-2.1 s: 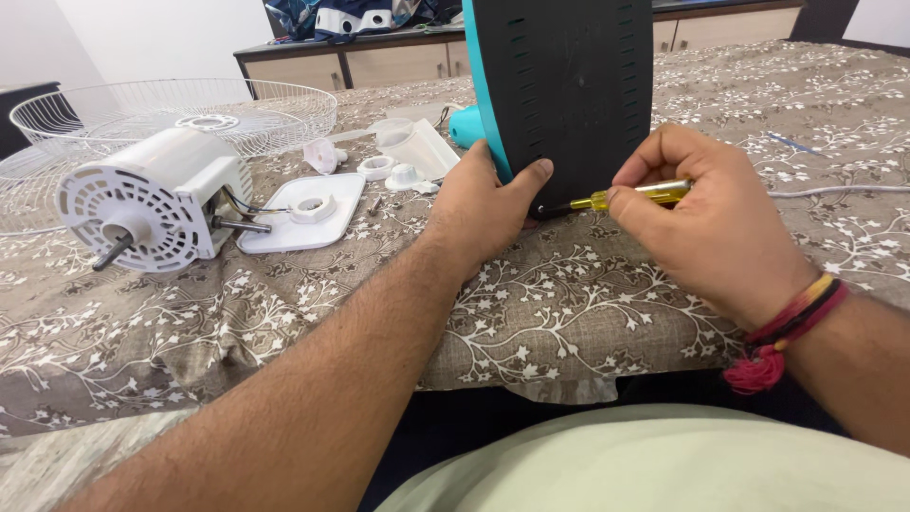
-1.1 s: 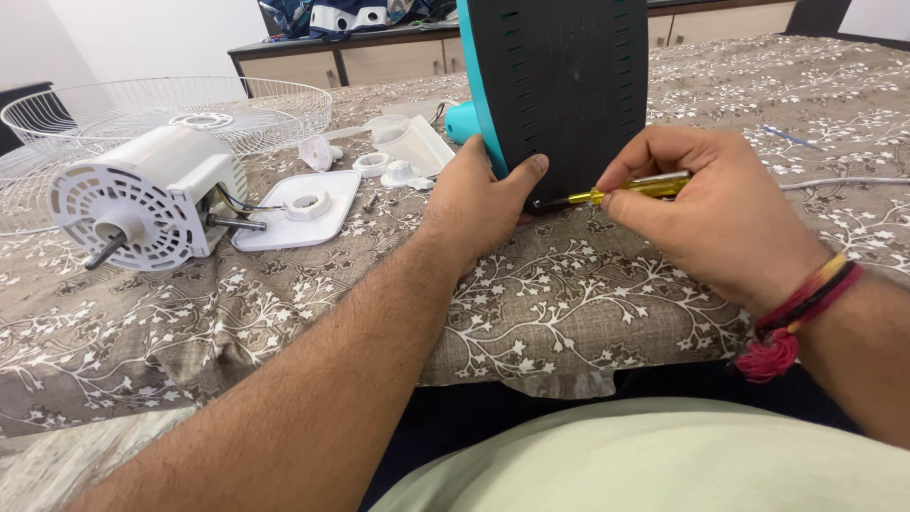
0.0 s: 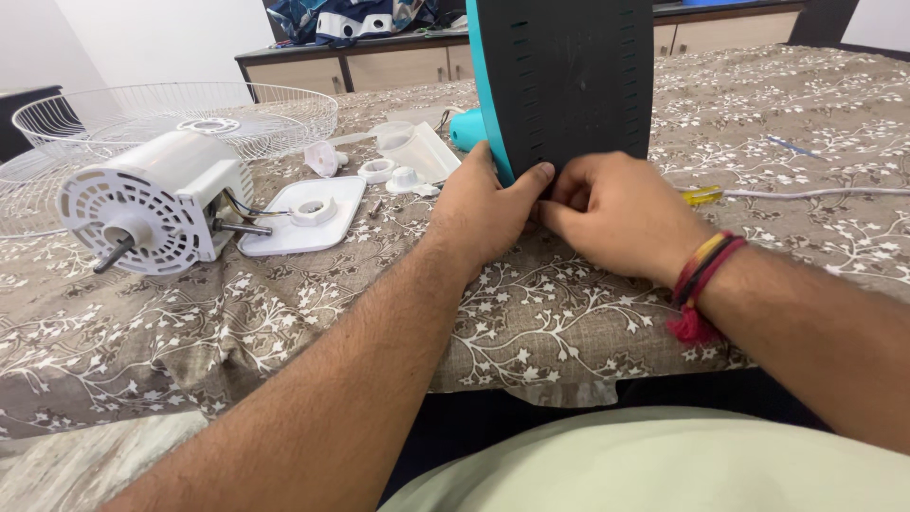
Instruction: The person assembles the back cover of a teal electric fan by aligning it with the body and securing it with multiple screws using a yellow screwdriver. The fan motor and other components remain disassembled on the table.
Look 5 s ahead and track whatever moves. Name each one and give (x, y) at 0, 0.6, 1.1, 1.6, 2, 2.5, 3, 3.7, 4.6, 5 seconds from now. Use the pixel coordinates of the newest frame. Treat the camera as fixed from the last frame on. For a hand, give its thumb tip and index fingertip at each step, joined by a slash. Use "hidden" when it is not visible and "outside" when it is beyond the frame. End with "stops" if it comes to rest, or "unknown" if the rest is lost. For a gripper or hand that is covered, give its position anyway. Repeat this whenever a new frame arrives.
small silver screw: hidden hidden hidden hidden (541, 212) hidden hidden hidden (546, 200) (545, 183)
left hand: (548, 169)/(510, 167) (546, 171)/(511, 170) (545, 170)/(512, 171) (548, 167)/(514, 169) (546, 168)/(513, 167) (546, 166)/(514, 168) (546, 168)/(512, 166) (543, 169)/(511, 168) (546, 173)/(510, 174) (517, 132)/(503, 140)
right hand: (541, 208)/(555, 207) (545, 213)/(555, 219) (546, 217)/(561, 217) (544, 211)/(557, 219) (554, 224)/(555, 214) (544, 214)/(559, 230) (546, 227)/(559, 224) (536, 218)/(558, 230) (553, 205)/(547, 210) (548, 188)/(539, 202)

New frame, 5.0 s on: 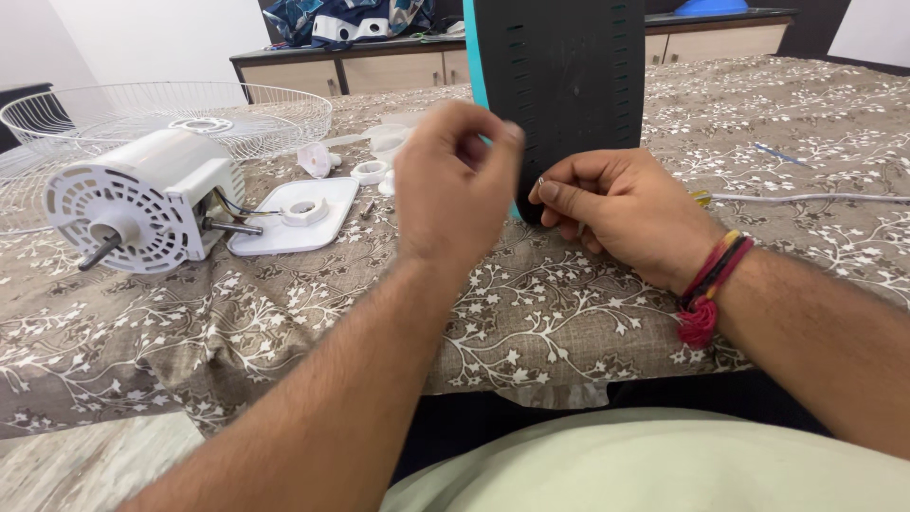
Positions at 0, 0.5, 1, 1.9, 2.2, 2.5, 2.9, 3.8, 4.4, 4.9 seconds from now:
teal fan base with black cover: (559, 94) (559, 94) (559, 94) (559, 94) (562, 90) (552, 92) (525, 91) (545, 111) (551, 116) (555, 115)
yellow screwdriver: (700, 198) (700, 198) (700, 198) (700, 198) (700, 198) (671, 196) (618, 142) (626, 109) (597, 212) (594, 225)
small silver screw: hidden hidden hidden hidden hidden hidden (417, 97) (489, 213) (508, 217) (508, 217)
left hand: (513, 132)/(499, 140) (559, 193)/(548, 192) (481, 209)/(472, 200) (436, 161)/(418, 141) (543, 92)/(485, 60) (495, 95)/(447, 20) (495, 130)/(478, 108) (477, 148)/(466, 156) (500, 204)/(464, 171) (513, 192)/(481, 171)
right hand: (544, 188)/(535, 203) (553, 184)/(550, 209) (549, 205)/(547, 223) (577, 180)/(568, 179) (703, 202)/(685, 184) (693, 206)/(693, 194) (640, 151)/(618, 158) (643, 126)/(619, 116) (596, 214)/(602, 227) (586, 221)/(597, 243)

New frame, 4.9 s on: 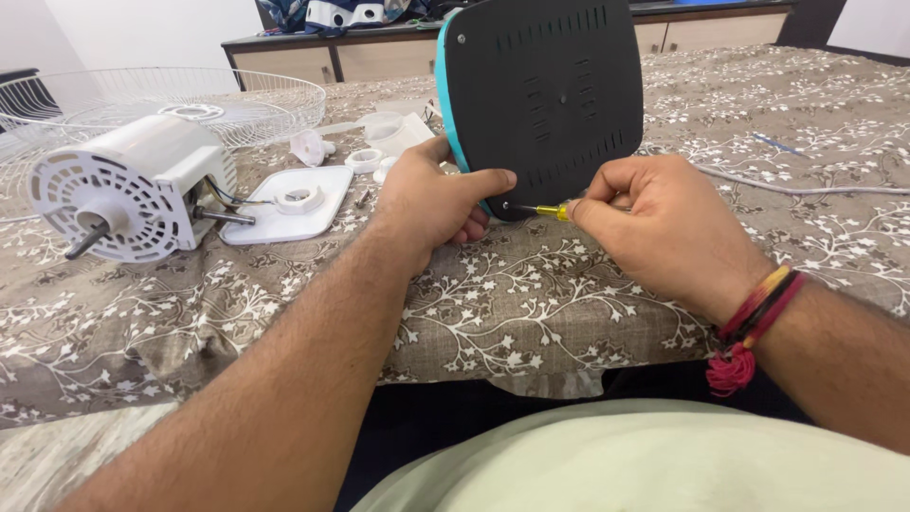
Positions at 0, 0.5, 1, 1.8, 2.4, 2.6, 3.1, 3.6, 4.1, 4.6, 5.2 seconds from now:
teal fan base with black cover: (546, 102) (548, 98) (545, 98) (547, 95) (549, 94) (550, 99) (550, 100) (551, 93) (557, 86) (557, 82) (552, 80)
yellow screwdriver: (566, 210) (559, 203) (581, 187) (596, 169) (602, 133) (595, 154) (582, 181) (583, 133) (574, 82) (579, 57) (580, 58)
small silver screw: (505, 205) (503, 204) (504, 205) (504, 199) (509, 200) (511, 202) (511, 202) (511, 196) (516, 191) (512, 184) (507, 184)
left hand: (504, 181)/(472, 160) (505, 176)/(477, 164) (507, 174)/(479, 172) (506, 179)/(473, 165) (509, 181)/(475, 159) (513, 181)/(471, 156) (514, 181)/(473, 157) (515, 178)/(474, 152) (515, 175)/(479, 155) (514, 165)/(479, 152) (511, 152)/(477, 147)
right hand: (576, 210)/(588, 233) (560, 193)/(573, 214) (550, 202)/(550, 196) (551, 191)/(551, 197) (576, 171)/(579, 176) (590, 143)/(576, 181) (587, 154)/(584, 191) (574, 181)/(576, 196) (592, 173)/(583, 184) (583, 173)/(579, 187) (579, 197)/(568, 190)

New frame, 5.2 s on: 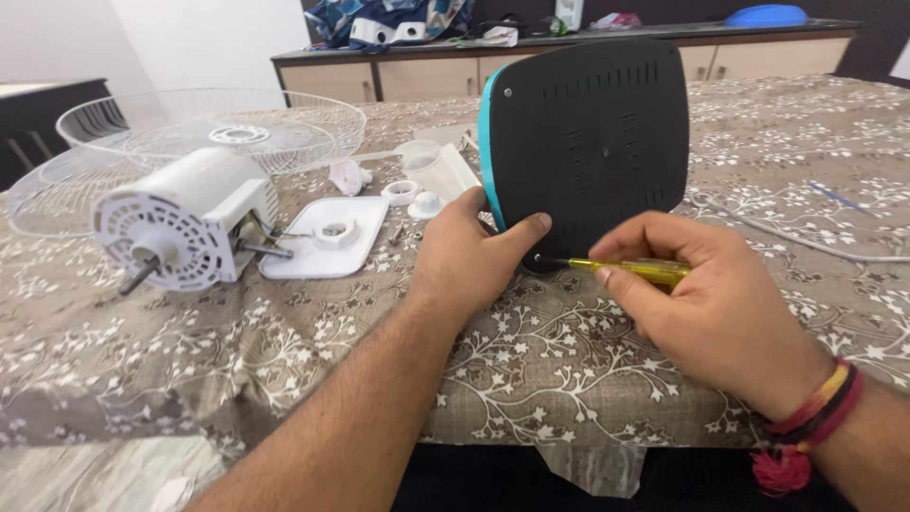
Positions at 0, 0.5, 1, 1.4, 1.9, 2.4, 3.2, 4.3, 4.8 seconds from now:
teal fan base with black cover: (589, 152) (590, 158) (580, 178) (575, 180) (571, 180) (573, 179) (583, 172) stops
yellow screwdriver: (620, 267) (613, 270) (599, 286) (592, 287) (604, 298) (607, 286) stops
small silver screw: (537, 257) (541, 266) (519, 286) (516, 291) (513, 295) (520, 290) (526, 277) stops
left hand: (542, 223)/(508, 211) (542, 232)/(512, 212) (518, 230)/(497, 218) (542, 245)/(507, 223) (538, 243)/(500, 221) (548, 242)/(498, 230) (528, 248)/(504, 232) stops
right hand: (612, 277)/(601, 267) (623, 267)/(622, 273) (605, 274)/(603, 285) (599, 274)/(603, 291) (577, 310)/(580, 306) (584, 276)/(593, 286) (608, 291)/(600, 285) (593, 292)/(599, 286) (588, 287)/(609, 274)

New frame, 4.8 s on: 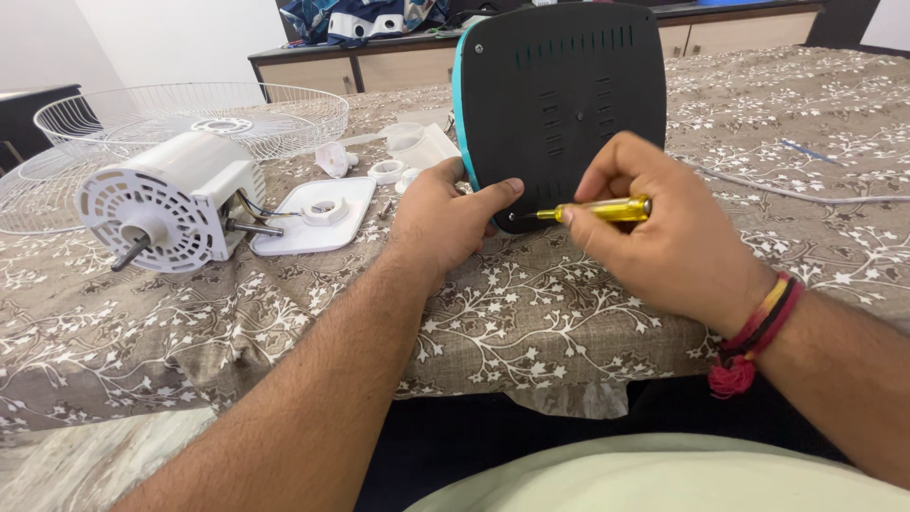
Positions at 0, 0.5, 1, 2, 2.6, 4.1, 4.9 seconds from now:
yellow screwdriver: (591, 210) (596, 201) (598, 201) (598, 204) (599, 207) (704, 210) (704, 210)
right hand: (572, 218)/(591, 206) (567, 202)/(564, 214) (572, 214)/(577, 211) (586, 213)/(591, 212) (580, 218)/(590, 213) (648, 179)/(651, 173) (520, 231)/(524, 221)

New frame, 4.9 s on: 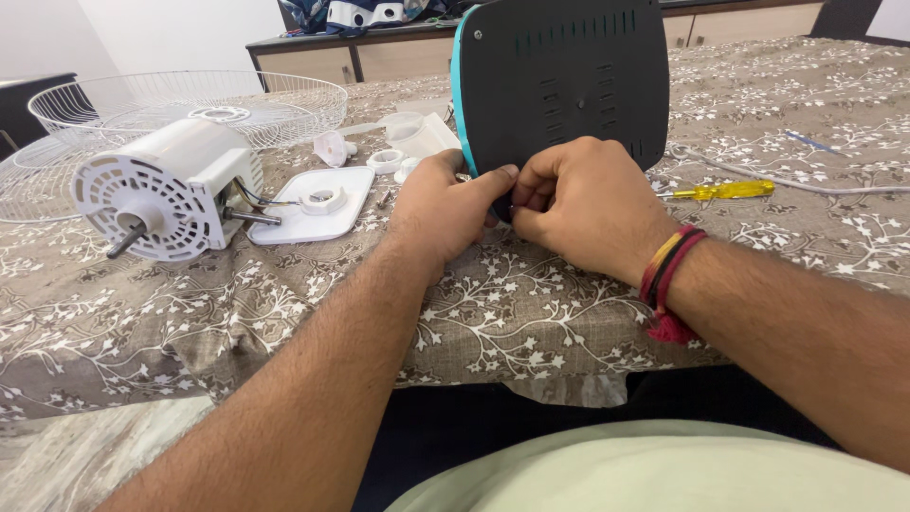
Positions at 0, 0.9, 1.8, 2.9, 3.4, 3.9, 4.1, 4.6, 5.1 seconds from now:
small silver screw: (513, 209) hidden hidden hidden hidden (524, 157) hidden hidden hidden
left hand: (510, 173)/(493, 179) (508, 167)/(493, 177) (507, 165)/(492, 176) (510, 164)/(491, 183) (471, 154)/(464, 123) (514, 165)/(520, 155) (500, 165)/(499, 162) (325, 184)/(326, 177) (316, 193)/(320, 189)
right hand: (519, 220)/(523, 209) (515, 215)/(533, 210) (513, 215)/(528, 207) (523, 217)/(527, 210) (531, 162)/(518, 169) (542, 155)/(524, 168) (538, 162)/(523, 173) (536, 179)/(528, 187) (536, 182)/(528, 189)

